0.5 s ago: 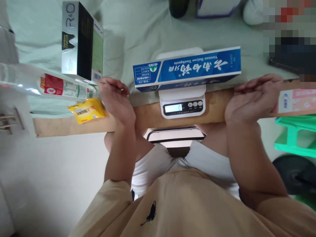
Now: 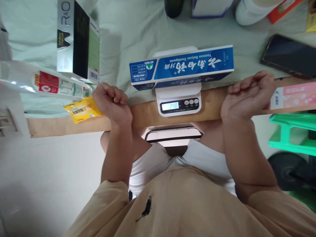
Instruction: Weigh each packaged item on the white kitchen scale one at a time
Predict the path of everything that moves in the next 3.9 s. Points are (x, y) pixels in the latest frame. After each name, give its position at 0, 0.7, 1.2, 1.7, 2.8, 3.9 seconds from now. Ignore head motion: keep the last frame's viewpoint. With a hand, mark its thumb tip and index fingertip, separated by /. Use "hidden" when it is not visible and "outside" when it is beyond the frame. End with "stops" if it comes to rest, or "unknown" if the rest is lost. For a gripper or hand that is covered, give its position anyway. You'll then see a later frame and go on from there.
blue toothpaste box: (182, 67) (182, 67) (182, 67) (179, 43) (62, 11) (51, 26)
left hand: (88, 86)/(107, 97) (102, 82)/(114, 92) (140, 94)/(131, 68) (127, 93)/(109, 66) (132, 104)/(127, 107) (129, 102)/(127, 106)
right hand: (268, 81)/(257, 79) (260, 77)/(255, 78) (214, 87)/(231, 61) (208, 61)/(239, 15) outside (219, 67)/(208, 68)

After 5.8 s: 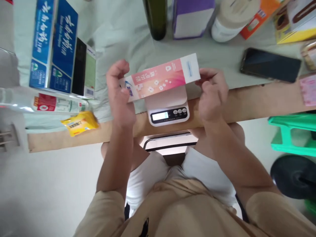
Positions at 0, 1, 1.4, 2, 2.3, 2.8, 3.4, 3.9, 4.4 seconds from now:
pink toothpaste box: (161, 78) (164, 82) stops
left hand: (126, 95)/(125, 64) (106, 95)/(112, 110) (105, 92)/(107, 110) (106, 96)/(105, 109) (110, 95)/(107, 111) (118, 96)/(113, 111) (134, 97)/(123, 75) (146, 106)/(129, 74) (146, 105)/(128, 74)
right hand: (203, 77)/(200, 76) (268, 65)/(237, 70) (268, 68)/(228, 73) (257, 61)/(215, 70) (269, 60)/(222, 71) (276, 56)/(220, 75) (220, 79)/(210, 71) (194, 99)/(200, 66) (189, 95)/(194, 71)

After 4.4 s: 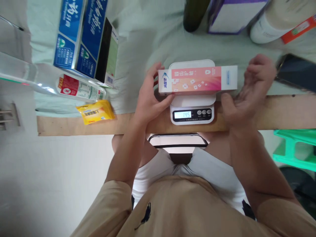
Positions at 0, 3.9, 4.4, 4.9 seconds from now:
pink toothpaste box: (197, 80) hidden hidden (61, 16)
brown cocoa snack packet: hidden outside outside (292, 66)
right hand: (224, 96)/(239, 70) outside unknown

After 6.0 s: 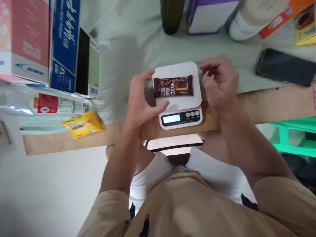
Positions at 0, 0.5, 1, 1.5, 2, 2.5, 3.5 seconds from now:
brown cocoa snack packet: (174, 87) (174, 87) (174, 87) (173, 88) (115, 71) (107, 77) (107, 77)
left hand: (168, 101)/(155, 77) (141, 82)/(128, 101) (126, 82)/(133, 87) (171, 100)/(164, 78) (123, 81)/(108, 76) (120, 84)/(121, 96) (121, 87)/(121, 96)
right hand: (199, 79)/(197, 71) (249, 55)/(236, 69) (247, 56)/(234, 69) (228, 65)/(229, 63) (226, 71)/(228, 65) (221, 71)/(223, 70) (220, 71)/(221, 70)

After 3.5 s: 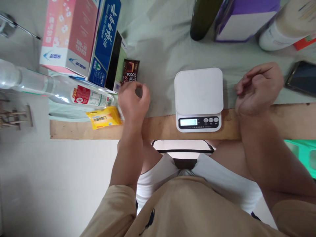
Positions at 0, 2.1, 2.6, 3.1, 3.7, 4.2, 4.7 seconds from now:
pink "Wooden Glass" box: hidden outside (221, 64) stops
left hand: (145, 85)/(143, 94) outside (188, 90)/(217, 91) (162, 75)/(177, 85) (164, 99)/(144, 111) (168, 96)/(143, 113) (168, 94)/(164, 102)

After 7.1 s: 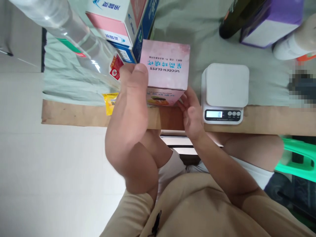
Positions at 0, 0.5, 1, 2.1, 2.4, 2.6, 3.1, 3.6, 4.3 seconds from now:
pink "Wooden Glass" box: (164, 71) (161, 71) (144, 71) stops
pastry in clear wrapper: hidden hidden hidden hidden hidden outside (276, 70) (251, 81) (246, 80)
right hand: (191, 109)/(180, 84) (186, 111)/(183, 86) (257, 150)/(250, 135) unknown

